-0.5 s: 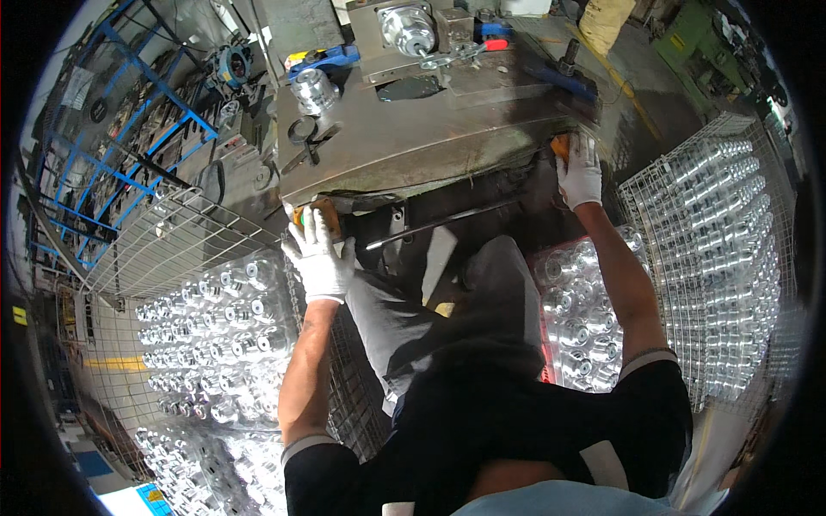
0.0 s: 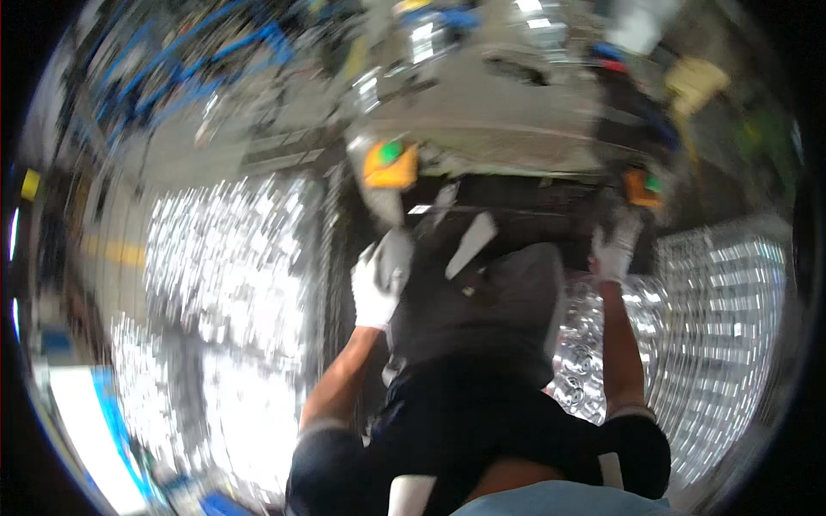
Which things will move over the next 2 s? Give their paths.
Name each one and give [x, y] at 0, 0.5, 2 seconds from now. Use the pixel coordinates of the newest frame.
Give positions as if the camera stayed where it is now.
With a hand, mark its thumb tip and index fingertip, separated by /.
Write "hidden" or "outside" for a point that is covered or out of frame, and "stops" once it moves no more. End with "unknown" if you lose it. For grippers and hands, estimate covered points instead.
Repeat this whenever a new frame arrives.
shiny aluminium housing: [539, 23] [539, 23] [568, 135]
left hand: [399, 266]/[380, 243] [304, 266]/[273, 260] [370, 236]/[391, 217]
right hand: [602, 226]/[630, 209] [617, 131]/[620, 104] [549, 148]/[586, 130]

